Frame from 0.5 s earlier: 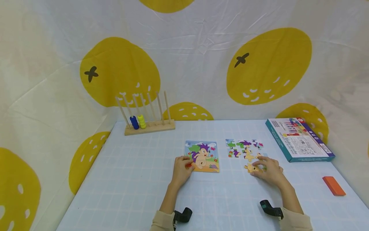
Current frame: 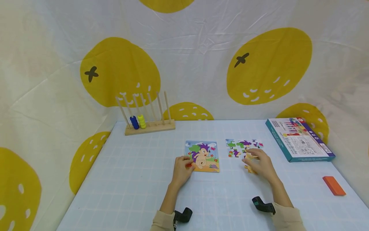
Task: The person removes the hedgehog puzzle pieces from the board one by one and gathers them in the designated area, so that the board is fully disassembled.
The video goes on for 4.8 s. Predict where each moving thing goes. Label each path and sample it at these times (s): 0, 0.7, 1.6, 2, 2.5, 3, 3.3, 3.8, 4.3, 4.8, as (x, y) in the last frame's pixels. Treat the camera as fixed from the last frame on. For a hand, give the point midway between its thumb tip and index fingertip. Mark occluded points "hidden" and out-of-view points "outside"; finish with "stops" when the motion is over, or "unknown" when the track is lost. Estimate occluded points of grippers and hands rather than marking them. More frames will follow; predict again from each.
orange and green corner puzzle piece with red pattern: (190, 165) (190, 165) (190, 164) (190, 165) (190, 164) (190, 163) (192, 162) (201, 160) (209, 160) (221, 161)
right hand: (245, 156) (210, 156) (193, 164) (193, 165) (193, 164) (193, 163) (196, 162) (204, 160) (212, 159) (225, 160)

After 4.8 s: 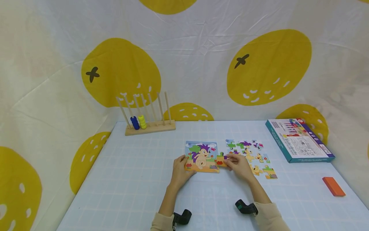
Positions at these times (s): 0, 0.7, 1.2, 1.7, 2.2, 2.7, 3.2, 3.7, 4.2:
orange and green corner puzzle piece with red pattern: (221, 162) (239, 163) (242, 166) (241, 167) (239, 167) stops
right hand: (225, 161) (243, 162) (246, 164) (243, 165) (241, 169) (237, 169) (235, 169) (233, 167) (232, 168)

